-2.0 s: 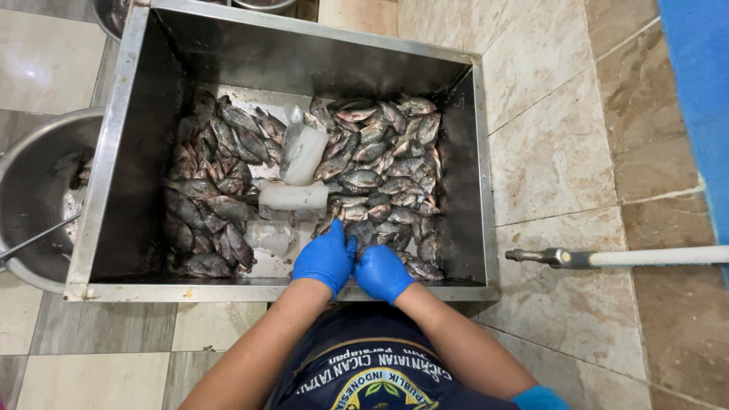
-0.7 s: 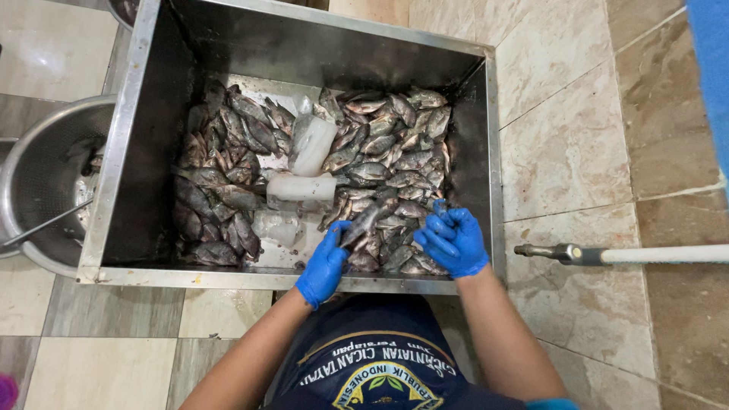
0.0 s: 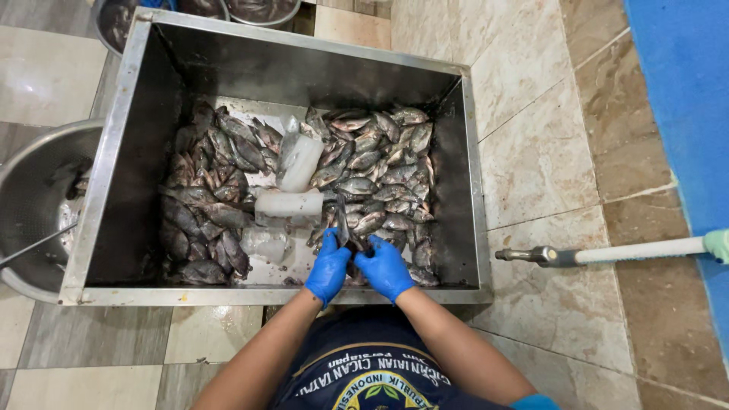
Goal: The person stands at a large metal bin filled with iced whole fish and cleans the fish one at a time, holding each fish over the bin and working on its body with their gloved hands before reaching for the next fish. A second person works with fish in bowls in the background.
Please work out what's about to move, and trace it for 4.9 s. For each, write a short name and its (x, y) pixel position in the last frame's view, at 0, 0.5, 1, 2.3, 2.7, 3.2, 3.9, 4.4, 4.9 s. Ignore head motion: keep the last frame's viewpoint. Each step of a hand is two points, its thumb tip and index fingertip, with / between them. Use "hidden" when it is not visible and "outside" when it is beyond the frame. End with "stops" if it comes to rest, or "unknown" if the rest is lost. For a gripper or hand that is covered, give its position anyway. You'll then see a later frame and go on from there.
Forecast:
gray whole fish: (346, 231) (349, 244) (268, 241) hidden hidden hidden hidden hidden hidden
gray whole fish: hidden hidden hidden (355, 286) (311, 251) (325, 236) (338, 232) (364, 203) (364, 202)
left hand: (351, 247)/(350, 231) (356, 258)/(356, 246) (271, 234)/(272, 231) (254, 288)/(251, 289) (316, 262)/(312, 272) (340, 227)/(344, 227) (344, 222)/(349, 215) (368, 214)/(368, 199) (380, 218)/(366, 198)
right hand: (355, 255)/(356, 247) (355, 255)/(356, 253) (402, 230)/(399, 225) (350, 292)/(356, 291) (319, 255)/(323, 243) (328, 253)/(326, 231) (333, 216)/(335, 200) (360, 193)/(362, 183) (367, 205)/(366, 205)

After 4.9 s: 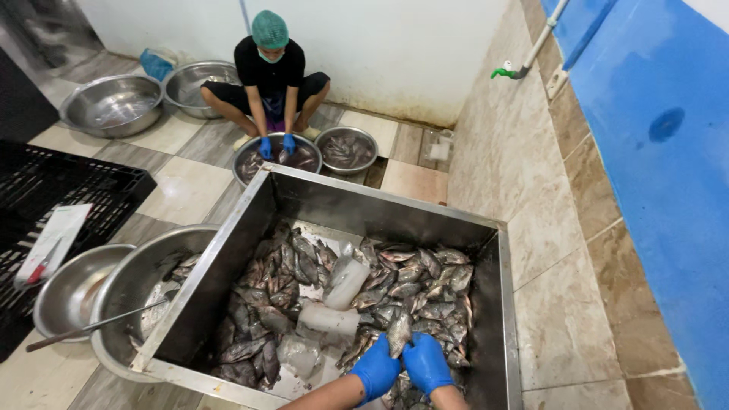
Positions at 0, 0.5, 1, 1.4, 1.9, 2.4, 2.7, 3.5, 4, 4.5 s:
gray whole fish: (399, 335) (393, 347) (386, 344) (371, 335) (351, 344) (366, 341) (373, 350) (374, 380) (365, 393) (376, 362)
left hand: (411, 354)/(401, 332) (399, 370)/(396, 356) (382, 359)/(389, 362) (367, 337)/(375, 347) (342, 340)/(351, 348) (358, 340)/(358, 340) (369, 355)/(360, 352) outside/(374, 372) (365, 372)/(379, 394) (371, 394)/(369, 352)
right hand: (401, 339)/(401, 339) (395, 347)/(401, 349) (389, 358)/(393, 354) (373, 362)/(377, 338) (348, 370)/(343, 362) (356, 369)/(348, 365) (364, 370)/(351, 376) (377, 400)/outside (399, 388)/(406, 370) (372, 390)/(374, 378)

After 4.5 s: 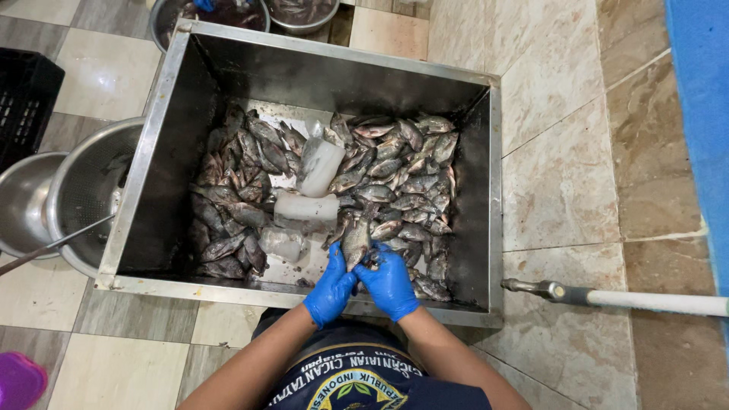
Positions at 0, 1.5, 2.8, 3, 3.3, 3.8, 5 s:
gray whole fish: (358, 241) (352, 256) (360, 264) (355, 259) (351, 242) (355, 250) (282, 242)
left hand: (355, 271)/(349, 233) (345, 270)/(350, 257) (352, 270)/(358, 264) (350, 264)/(357, 257) (348, 261)/(351, 260) (347, 269)/(349, 266) (275, 241)/(280, 247)
right hand: (356, 267)/(357, 256) (361, 266)/(363, 271) (367, 265)/(359, 254) (363, 264)/(365, 250) (361, 273)/(360, 260) (359, 283)/(362, 278) (390, 240)/(386, 245)

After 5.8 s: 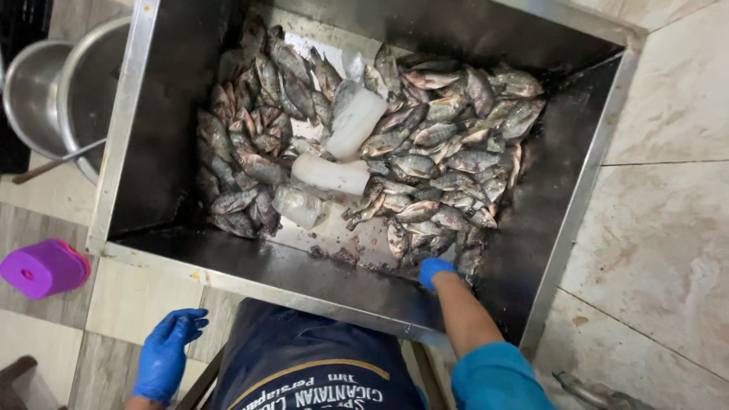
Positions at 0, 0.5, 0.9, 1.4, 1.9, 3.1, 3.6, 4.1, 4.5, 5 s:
gray whole fish: hidden (341, 252) (348, 250) (371, 234) (361, 244) (385, 219) (367, 212) (379, 221) (385, 233) (385, 250)
left hand: (187, 314)/(203, 313) (346, 267)/(355, 259) (365, 268)/(379, 252) (382, 243)/(374, 212) (365, 264)/(380, 236) (383, 240)/(379, 225) (357, 208)/(371, 207) (366, 220)/(377, 223) (380, 239)/(372, 218) (369, 250)/(364, 241)
right hand: (417, 276)/(422, 272) (366, 262)/(352, 275) (369, 257)/(364, 244) (373, 267)/(380, 256) (361, 270)/(369, 265) (378, 237)/(381, 222) (367, 242)/(363, 222) (368, 251)/(362, 245) (368, 257)/(357, 253) (355, 260)/(356, 272)

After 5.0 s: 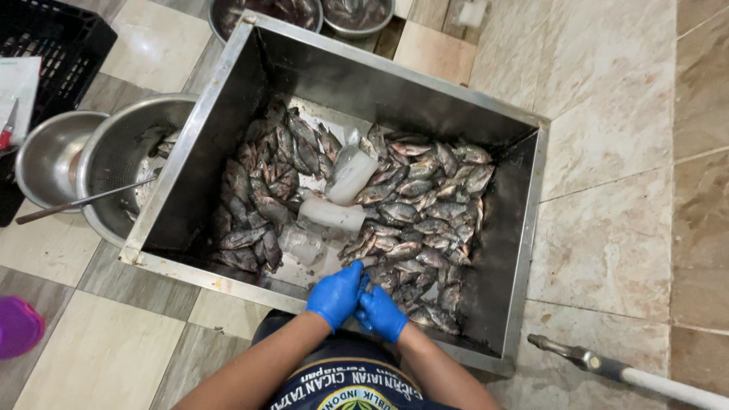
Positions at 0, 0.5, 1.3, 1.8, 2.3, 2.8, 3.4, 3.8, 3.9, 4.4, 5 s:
gray whole fish: (378, 279) (375, 274) (287, 246) hidden hidden hidden hidden hidden hidden hidden hidden
gray whole fish: hidden hidden hidden (401, 221) (396, 230) (367, 266) (361, 269) (377, 266) (373, 266) (381, 272) (384, 265)
left hand: (364, 279)/(360, 273) (363, 273)/(367, 261) (275, 245)/(271, 239) (191, 298)/(194, 290) (212, 310)/(225, 303) (361, 271)/(369, 266) (381, 287)/(395, 282) (383, 281)/(389, 251) (380, 281)/(390, 250) (380, 298)/(399, 268) (381, 287)/(385, 284)
right hand: (353, 288)/(353, 300) (372, 293)/(379, 304) (400, 304)/(405, 311) (394, 227)/(414, 212) (385, 236)/(399, 233) (371, 260)/(358, 249) (373, 291)/(378, 270) (379, 289)/(383, 279) (377, 289)/(380, 278) (388, 294)/(382, 284) (391, 272)/(392, 269)

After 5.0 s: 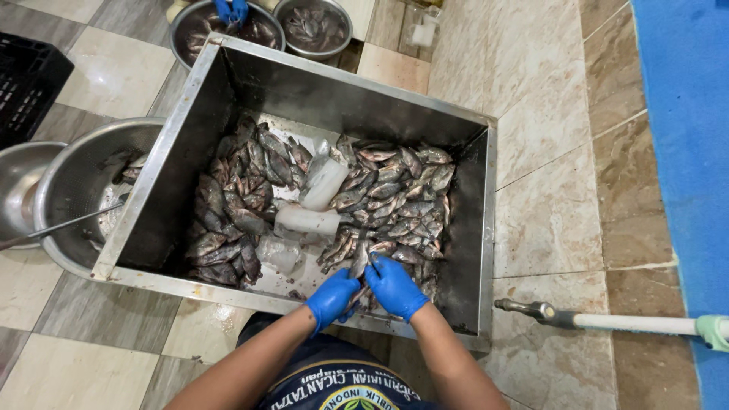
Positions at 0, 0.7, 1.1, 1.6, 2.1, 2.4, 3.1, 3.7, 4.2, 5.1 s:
gray whole fish: (360, 262) (364, 263) (360, 246) (353, 239) (354, 240) (357, 243) (371, 249) (380, 276) (366, 282) (344, 279)
left hand: (359, 284)/(363, 281) (367, 283)/(357, 270) (360, 244)/(368, 245) (343, 225)/(364, 238) (345, 228)/(355, 240) (348, 233)/(355, 246) (362, 250)/(355, 245) (371, 272)/(360, 259) (355, 309)/(355, 264) (342, 288)/(343, 273)
right hand: (367, 267)/(368, 265) (364, 268)/(371, 265) (364, 253)/(368, 238) (348, 257)/(340, 244) (348, 265)/(338, 262) (352, 267)/(340, 263) (358, 273)/(347, 281) (360, 297)/(368, 303) (355, 296)/(366, 308) (367, 288)/(375, 270)

